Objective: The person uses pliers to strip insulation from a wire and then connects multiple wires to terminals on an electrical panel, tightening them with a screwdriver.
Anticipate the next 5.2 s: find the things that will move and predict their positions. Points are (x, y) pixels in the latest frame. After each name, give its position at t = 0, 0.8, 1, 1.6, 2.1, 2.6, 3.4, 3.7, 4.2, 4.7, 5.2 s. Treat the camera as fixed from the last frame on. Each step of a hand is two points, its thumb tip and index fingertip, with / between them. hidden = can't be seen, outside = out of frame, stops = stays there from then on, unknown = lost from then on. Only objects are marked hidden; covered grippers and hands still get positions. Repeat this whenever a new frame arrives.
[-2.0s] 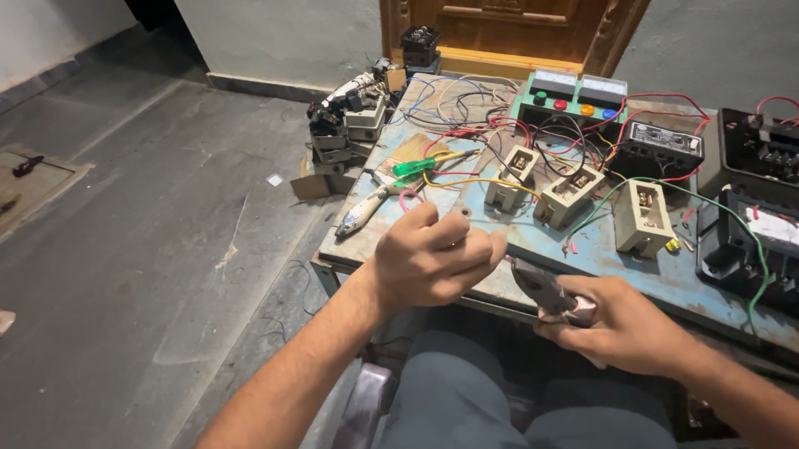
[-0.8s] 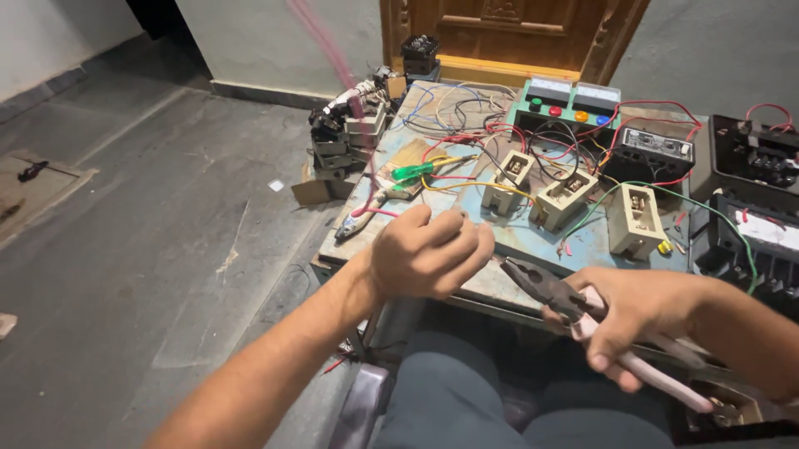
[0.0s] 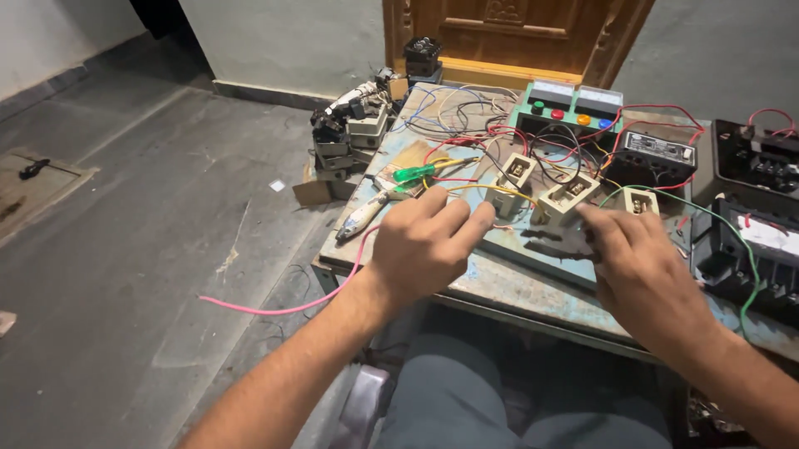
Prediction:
pliers with pink handles: (599, 243) (605, 239) (602, 263) (589, 264) (601, 247) (592, 335) (589, 275) (591, 292) (631, 343) (584, 265) (587, 253)
pink wire: (343, 287) (356, 292) (351, 287) (371, 252) (386, 260) (380, 237) (435, 288) (443, 287) (348, 183) (351, 202) (362, 210)
left hand: (463, 227)/(486, 206) (480, 246)/(502, 223) (486, 238)/(502, 214) (466, 235)/(486, 212) (484, 253)/(507, 228) (487, 245)/(499, 229) (504, 268)/(499, 273) (491, 284)/(501, 273) (425, 219)/(437, 196) (459, 242)/(474, 218) (470, 249)/(483, 223)
right hand: (605, 270)/(586, 209) (613, 248)/(608, 203) (587, 285)/(590, 262) (584, 287)/(572, 242) (613, 257)/(604, 201) (582, 372)/(558, 328) (603, 296)/(578, 257) (582, 298)/(579, 261) (619, 372)/(588, 341) (598, 287)/(570, 239) (607, 272)/(584, 221)

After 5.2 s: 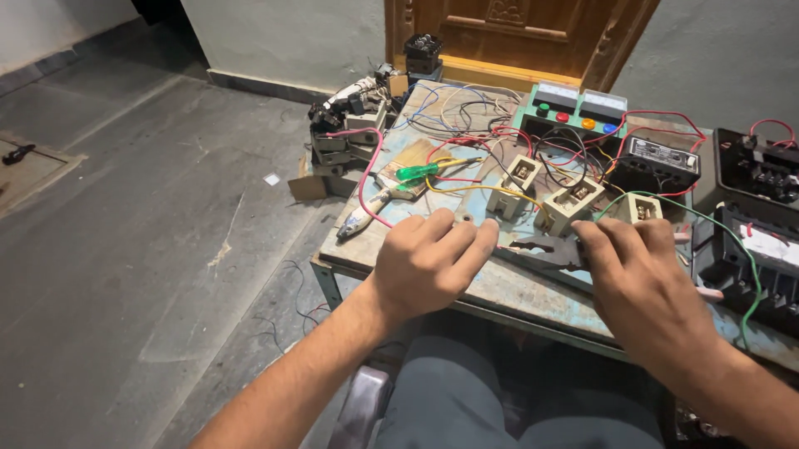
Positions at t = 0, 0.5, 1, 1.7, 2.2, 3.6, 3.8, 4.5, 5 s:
pliers with pink handles: (587, 254) (591, 259) (590, 319) (588, 224) (584, 236) (490, 276) (478, 274) (528, 303) (528, 303)
pink wire: (365, 206) (372, 207) (328, 191) (508, 274) (504, 265) (443, 278) (461, 282) (674, 312) (661, 260)
left hand: (473, 248)/(487, 222) (478, 247)/(490, 221) (445, 215)/(459, 193) (486, 370)/(502, 357) (516, 335)/(523, 305) (470, 172)/(474, 178) (492, 185)/(495, 190) (656, 167)/(654, 177) (621, 121)/(619, 119)
right hand: (606, 274)/(586, 223) (601, 274)/(588, 229) (566, 340)/(558, 295) (585, 212)/(570, 182) (564, 227)/(563, 221) (481, 303)/(508, 263) (466, 299)/(493, 259) (649, 262)/(630, 257) (692, 300)/(662, 307)

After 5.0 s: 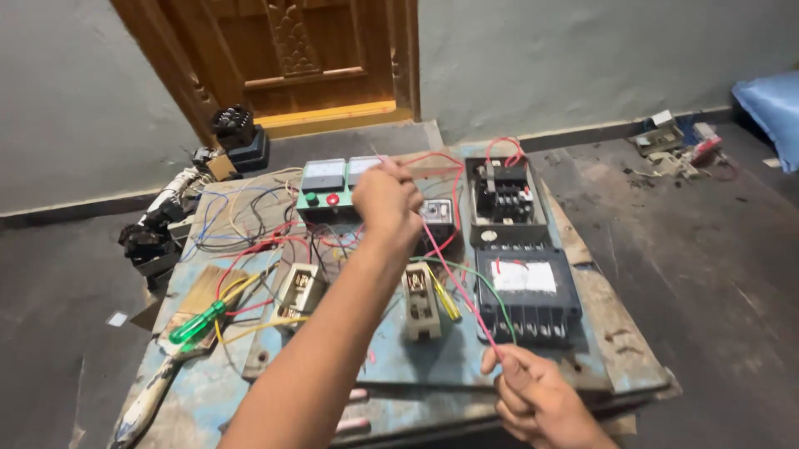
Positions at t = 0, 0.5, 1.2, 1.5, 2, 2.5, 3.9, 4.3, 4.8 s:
pink wire: (474, 314) (461, 357) (539, 273) (539, 308) (568, 314) (593, 281) (568, 219) (560, 207) (544, 219)
left hand: (401, 161)/(397, 161) (511, 223)/(514, 215) (496, 182)/(507, 192) (486, 195)/(495, 198) (518, 192)/(529, 198) (520, 190)/(513, 188) (538, 176)/(530, 188) (498, 188)/(485, 195) (517, 198)/(505, 204)
right hand: (510, 354)/(488, 368) (486, 426)/(473, 399) (600, 295)/(578, 265) (587, 329)/(582, 304) (552, 277)/(550, 259) (586, 291)/(594, 274) (599, 233)/(591, 215) (622, 242)/(614, 239) (615, 242)/(603, 206)

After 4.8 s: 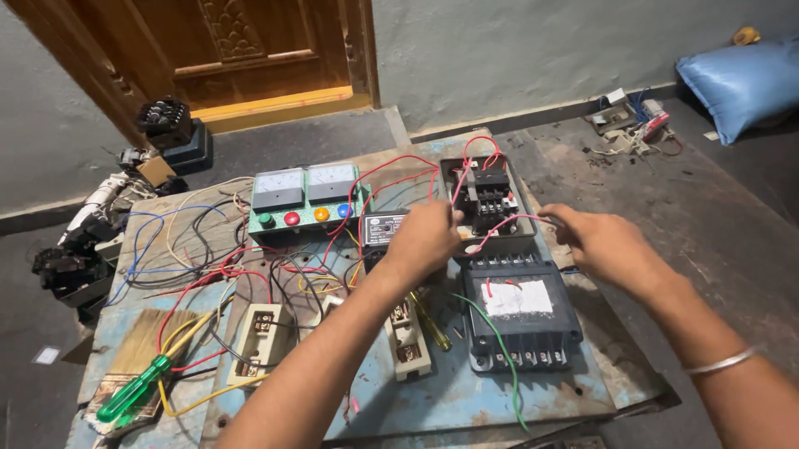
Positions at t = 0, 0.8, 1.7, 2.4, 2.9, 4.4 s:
pink wire: (489, 233) (468, 228) (484, 242) (479, 265) (479, 276) (477, 243)
left hand: (460, 215)/(449, 222) (459, 241)/(452, 228) (465, 267)/(468, 257) (469, 282)/(469, 268) (475, 286)/(455, 267) (468, 225)/(452, 216)
right hand: (561, 247)/(545, 212) (568, 267)/(550, 248) (499, 218)/(504, 209) (489, 248)/(495, 236) (497, 262)/(493, 262) (483, 246)/(497, 245)

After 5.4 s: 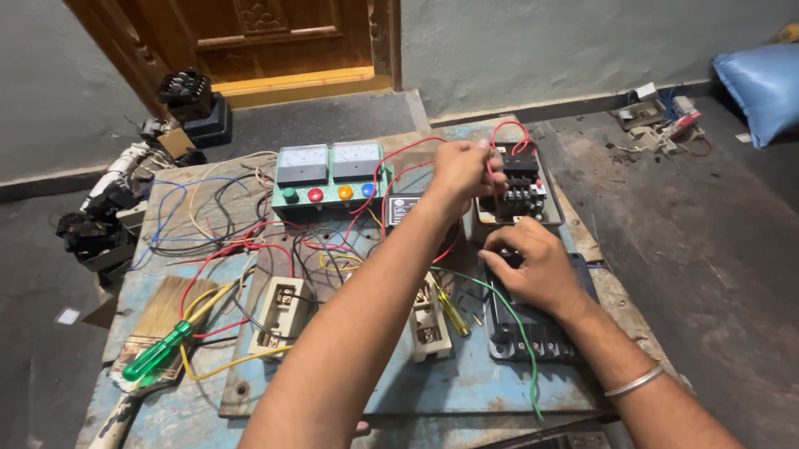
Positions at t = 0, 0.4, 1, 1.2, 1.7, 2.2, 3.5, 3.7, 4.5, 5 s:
pink wire: (492, 200) (508, 190) (498, 191) (498, 191) (498, 191) (498, 191) (498, 191) (498, 191) (503, 192) (503, 203)
screwdriver with green handle: (184, 328) (184, 328) (184, 328) (197, 310) (295, 277) (490, 110) (437, 267) (480, 282) (713, 211) (667, 153)
left hand: (485, 140)/(493, 155) (497, 144)/(495, 155) (193, 281)/(180, 284) (199, 323)/(186, 307) (289, 300)/(272, 285) (346, 277)/(333, 272) (417, 291)/(404, 274) (452, 299)/(428, 258) (494, 147)/(469, 154) (494, 162)/(487, 155)
right hand: (486, 253)/(493, 242) (433, 317)/(440, 309) (365, 370)/(367, 352) (349, 369)/(351, 355) (350, 230)/(324, 225) (482, 96)/(468, 103) (426, 296)/(399, 256) (453, 307)/(428, 242) outside/(717, 234) (778, 141)/(672, 175)

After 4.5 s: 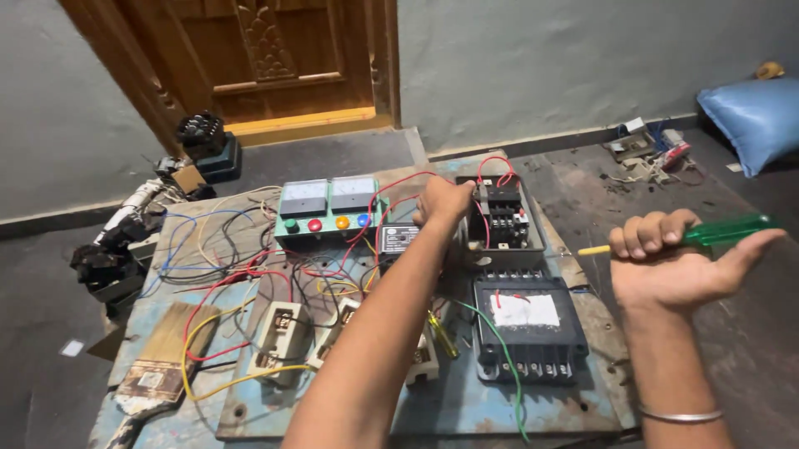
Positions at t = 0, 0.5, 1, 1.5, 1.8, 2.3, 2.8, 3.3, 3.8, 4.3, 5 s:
pink wire: (484, 224) (483, 236) (486, 251) stops
screwdriver with green handle: (668, 241) (619, 189) (549, 159) (540, 161) (532, 156) (523, 162) (518, 147) (523, 151) (502, 154) (514, 147) (520, 152)
left hand: (474, 183)/(451, 190) (472, 197)/(467, 190) (476, 256)/(473, 233) (478, 255)/(475, 243) (476, 255)/(476, 242) (474, 253)/(474, 242) (476, 256)/(476, 244) (477, 259)/(478, 245) (479, 256)/(479, 242) (473, 249)/(474, 239) (474, 253)/(474, 238)
right hand: (782, 249)/(676, 262) (711, 179)/(628, 208) (616, 118)/(563, 155) (603, 114)/(556, 152) (577, 107)/(545, 146) (556, 116)/(532, 151) (522, 113)/(521, 115) (563, 66)/(540, 100) (499, 94)/(503, 120) (572, 59)/(527, 94) (560, 91)/(549, 90)

